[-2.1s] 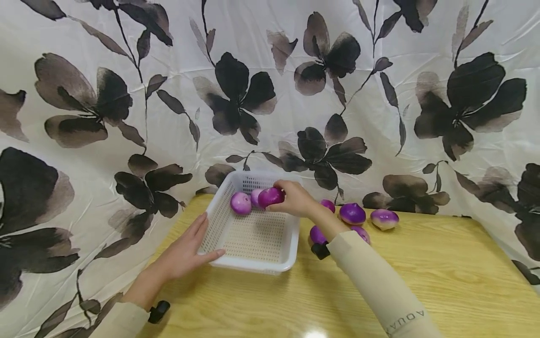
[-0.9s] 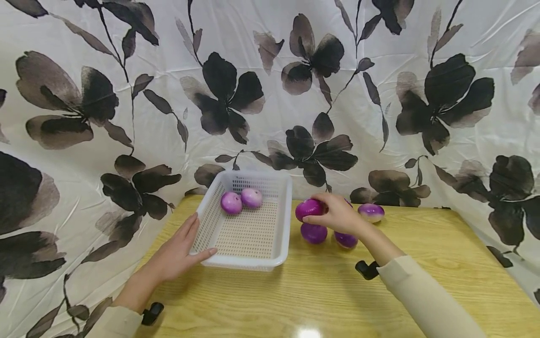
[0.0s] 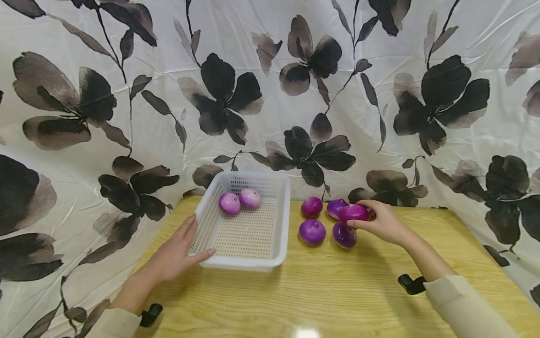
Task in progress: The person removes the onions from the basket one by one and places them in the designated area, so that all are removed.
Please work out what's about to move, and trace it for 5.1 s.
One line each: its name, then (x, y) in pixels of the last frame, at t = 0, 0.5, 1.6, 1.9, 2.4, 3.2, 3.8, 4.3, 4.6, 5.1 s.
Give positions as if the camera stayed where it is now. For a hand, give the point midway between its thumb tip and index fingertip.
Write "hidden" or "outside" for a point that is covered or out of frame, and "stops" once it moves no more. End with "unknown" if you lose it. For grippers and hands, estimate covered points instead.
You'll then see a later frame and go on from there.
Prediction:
dark magenta onion: (354, 215) (369, 222) (375, 234) stops
right hand: (343, 213) (357, 218) (364, 231) (365, 229) (364, 230) (369, 232) (371, 232) (375, 232) (374, 231) (352, 227)

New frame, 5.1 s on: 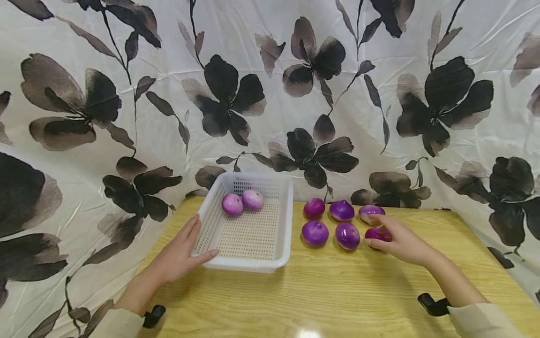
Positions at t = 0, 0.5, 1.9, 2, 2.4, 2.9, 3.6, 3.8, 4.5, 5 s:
right hand: (356, 228) (331, 227) (271, 204) (266, 199) (251, 181) (247, 182) (240, 200) (242, 203) (241, 209) (238, 198)

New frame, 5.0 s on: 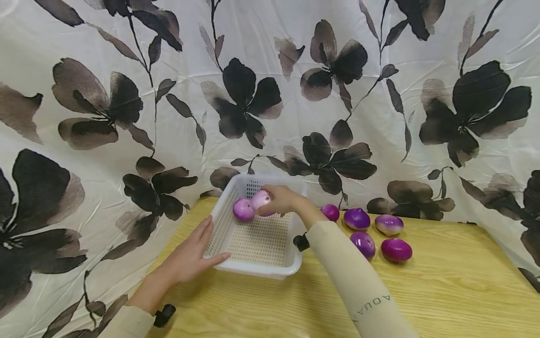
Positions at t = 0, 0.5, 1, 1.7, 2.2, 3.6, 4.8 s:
pale purple and white onion: (264, 203) (291, 209) (304, 217) (317, 230) (329, 243) (337, 270) (338, 270)
right hand: (251, 201) (280, 205) (293, 212) (304, 224) (316, 238) (324, 263) (332, 264)

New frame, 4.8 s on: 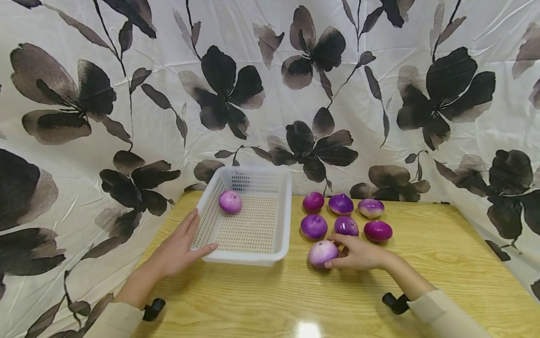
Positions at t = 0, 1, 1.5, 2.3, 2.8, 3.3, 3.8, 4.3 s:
right hand: (318, 250) (330, 244) (322, 235) (292, 221) (270, 210) (240, 187) (227, 187) (220, 206)

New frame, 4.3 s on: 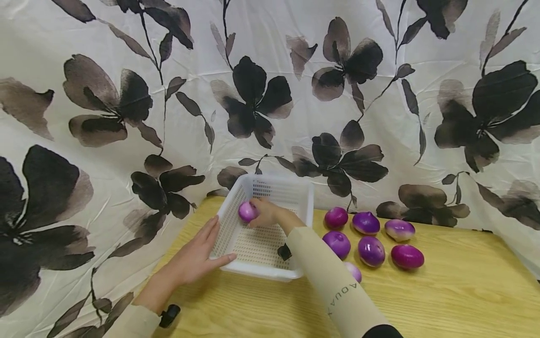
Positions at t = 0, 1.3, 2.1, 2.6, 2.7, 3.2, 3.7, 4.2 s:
light purple onion: (249, 211) (255, 201) (304, 221) (328, 229) (332, 229) (356, 234) (375, 243) (386, 256)
right hand: (241, 213) (246, 202) (293, 220) (315, 226) (318, 227) (341, 230) (359, 240) (368, 251)

